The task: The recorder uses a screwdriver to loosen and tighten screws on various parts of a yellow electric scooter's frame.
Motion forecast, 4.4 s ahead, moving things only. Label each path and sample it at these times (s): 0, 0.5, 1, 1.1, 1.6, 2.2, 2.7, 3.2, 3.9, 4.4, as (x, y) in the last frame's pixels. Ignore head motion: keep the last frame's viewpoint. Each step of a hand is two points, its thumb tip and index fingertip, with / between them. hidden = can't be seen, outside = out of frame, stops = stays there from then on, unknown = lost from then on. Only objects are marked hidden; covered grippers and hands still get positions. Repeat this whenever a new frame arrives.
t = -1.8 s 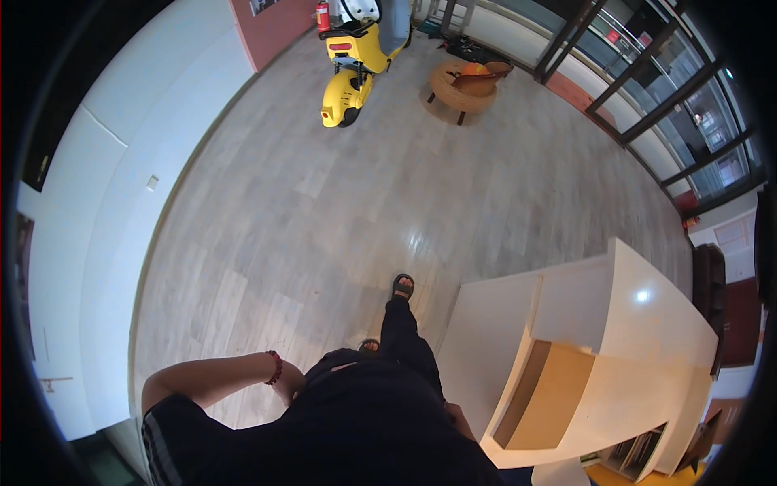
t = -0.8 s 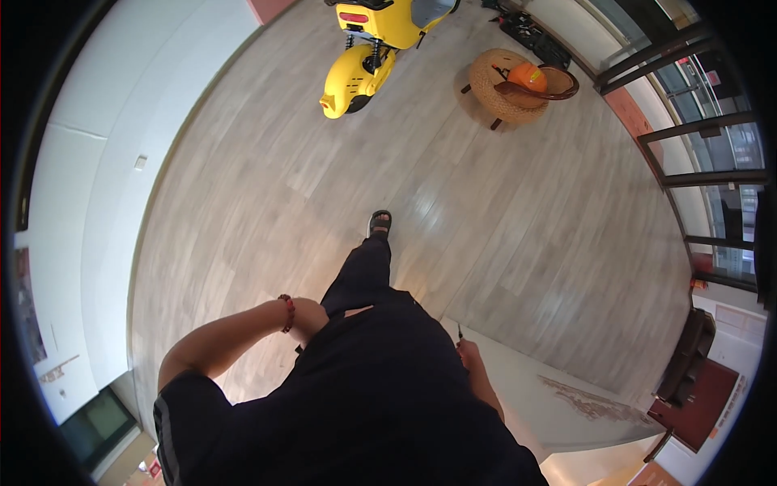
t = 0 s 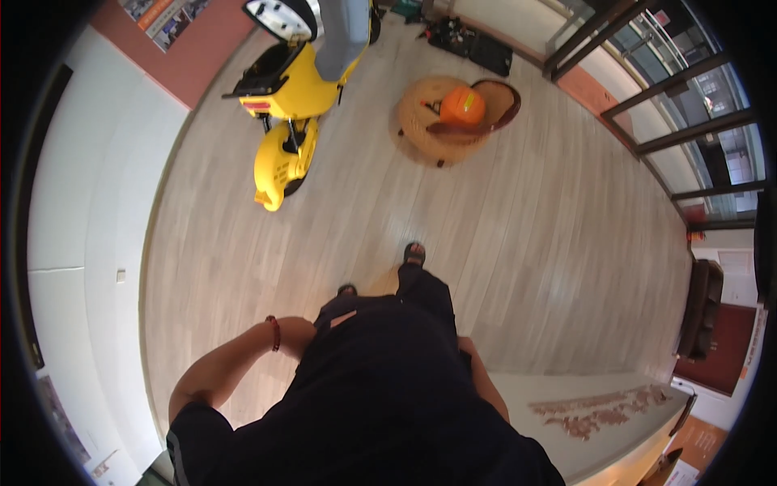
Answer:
black-handled screwdriver: (478, 332) (503, 287) (489, 272) (491, 264) (500, 223) (520, 173) (521, 178) (521, 183) (531, 179) (557, 246)
left hand: (307, 360)/(300, 351) (347, 339)/(348, 326) (369, 260)/(370, 252) (365, 241)/(370, 233) (379, 179)/(375, 178) outside outside/(627, 7) (452, 137)/(443, 136) (486, 121)/(478, 128) (474, 149)/(463, 152)
right hand: (449, 343)/(454, 343) (501, 292)/(499, 297) (486, 286)/(489, 289) (489, 280)/(491, 283) (493, 232)/(497, 233) (519, 175)/(519, 183) (526, 209)/(528, 216) (519, 186)/(519, 192) (533, 180)/(532, 188) (557, 250)/(557, 250)

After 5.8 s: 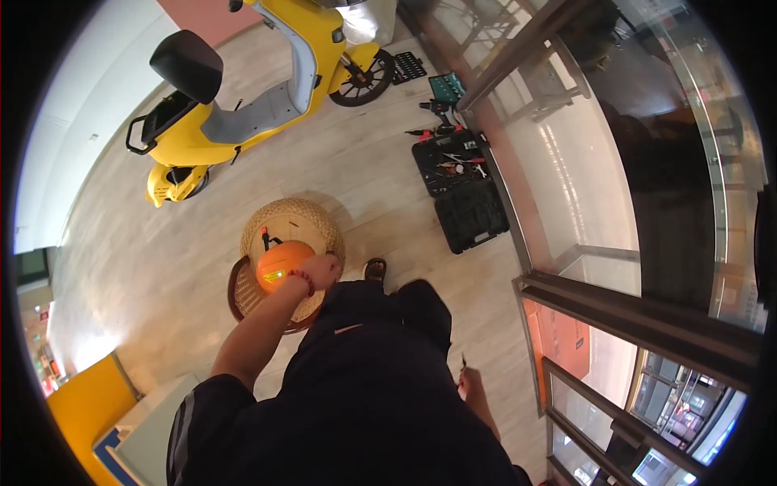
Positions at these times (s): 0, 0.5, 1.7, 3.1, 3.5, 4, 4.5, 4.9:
black-handled screwdriver: (464, 366) (481, 229) (445, 187) (387, 115) (372, 112) (370, 90) stops
left hand: (334, 272)/(332, 274) (318, 177)/(315, 183) (306, 164)/(303, 173) (346, 133)/(345, 137) (353, 125)/(352, 129) (369, 91)/(370, 94) (363, 93)/(363, 94) (367, 86)/(371, 90)
right hand: (463, 367)/(460, 369) (479, 234)/(480, 239) (440, 190)/(438, 197) (390, 119)/(389, 123) (377, 116)/(376, 122) (376, 96)/(374, 101) (372, 102)/(366, 105) (372, 93)/(369, 99)

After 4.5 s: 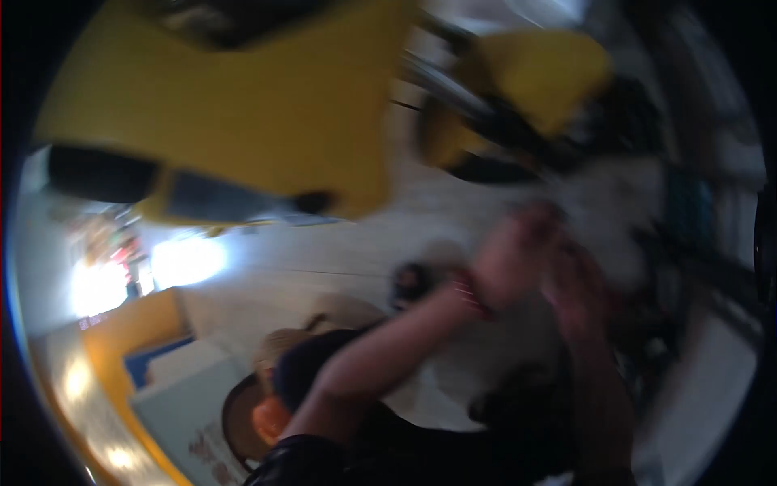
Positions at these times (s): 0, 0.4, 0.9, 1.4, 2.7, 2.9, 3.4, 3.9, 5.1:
black-handled screwdriver: (580, 229) (579, 232) (574, 188) (570, 181) (574, 178) (579, 177) (578, 185) (579, 183) (590, 179)
left hand: (556, 231)/(559, 226) (576, 215)/(583, 225) (569, 165)/(585, 181) (566, 162)/(581, 178) (566, 155)/(580, 173) (571, 159)/(580, 176) (579, 161)/(585, 175) (571, 152)/(586, 169) (578, 148)/(592, 163)
right hand: (569, 258)/(554, 246) (579, 248)/(564, 258) (572, 200)/(558, 221) (570, 195)/(555, 204) (569, 190)/(565, 195) (575, 189)/(566, 205) (580, 194)/(581, 186) (574, 201)/(580, 212) (591, 210)/(597, 195)

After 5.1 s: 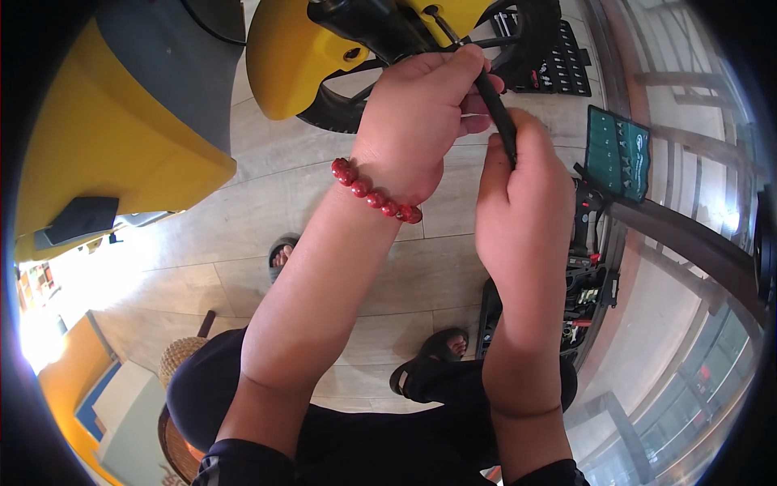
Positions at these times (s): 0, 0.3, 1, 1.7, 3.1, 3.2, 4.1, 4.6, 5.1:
black-handled screwdriver: (489, 95) (482, 102) (496, 98) (492, 93) (488, 101) (489, 104) (407, 134) (404, 140) (394, 143)
left hand: (468, 50)/(491, 73) (466, 54)/(488, 72) (469, 59)/(496, 77) (468, 51)/(494, 62) (468, 62)/(491, 65) (468, 64)/(491, 67) (396, 98)/(410, 95) (402, 96)/(405, 123) (392, 98)/(399, 113)
right hand: (494, 139)/(501, 117) (530, 140)/(510, 119) (549, 144)/(510, 106) (483, 128)/(488, 131) (488, 133)/(488, 127) (488, 136)/(487, 127) (412, 155)/(393, 171) (427, 148)/(408, 162) (412, 155)/(396, 165)

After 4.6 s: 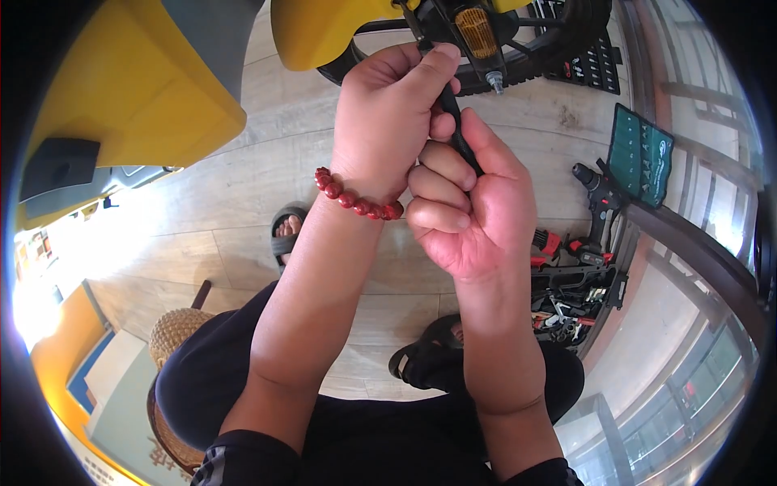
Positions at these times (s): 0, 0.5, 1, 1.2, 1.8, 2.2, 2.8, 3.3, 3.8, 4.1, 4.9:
black-handled screwdriver: (449, 102) (437, 104) (439, 100) (444, 98) (438, 95) (425, 96) (449, 86) (434, 95) (446, 92) (450, 85) (435, 97)
left hand: (453, 53)/(450, 85) (439, 55)/(442, 75) (422, 43)/(447, 55) (430, 39)/(446, 67) (417, 43)/(439, 52) (404, 43)/(430, 56) (422, 43)/(451, 49) (417, 46)/(448, 45) (421, 47)/(440, 54) (426, 46)/(448, 47) (407, 53)/(436, 48)
right hand: (472, 115)/(455, 127) (457, 120)/(444, 127) (429, 120)/(418, 142) (435, 130)/(458, 145) (436, 140)/(447, 133) (451, 135)/(424, 138) (448, 130)/(430, 111) (466, 134)/(440, 123) (494, 131)/(465, 105) (463, 130)/(474, 90) (438, 140)/(449, 125)

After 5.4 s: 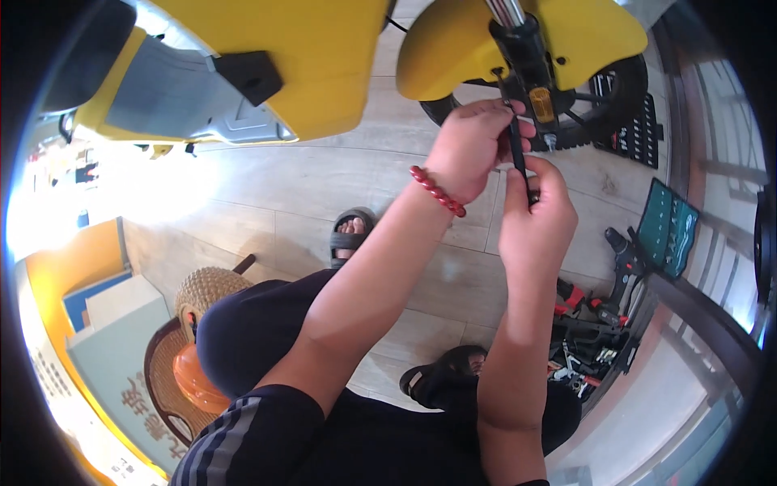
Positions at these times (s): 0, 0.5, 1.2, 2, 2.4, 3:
black-handled screwdriver: (516, 141) (514, 184) (352, 199) (318, 173) (313, 166) (312, 174)
left hand: (504, 111)/(520, 111) (514, 157)/(520, 162) (343, 157)/(362, 177) (315, 128)/(335, 147) (313, 126)/(330, 140) (307, 130)/(330, 140)
right hand: (514, 175)/(524, 163) (508, 218)/(506, 216) (353, 255)/(373, 260) (323, 211)/(307, 205) (313, 203)/(300, 196) (303, 213)/(303, 202)

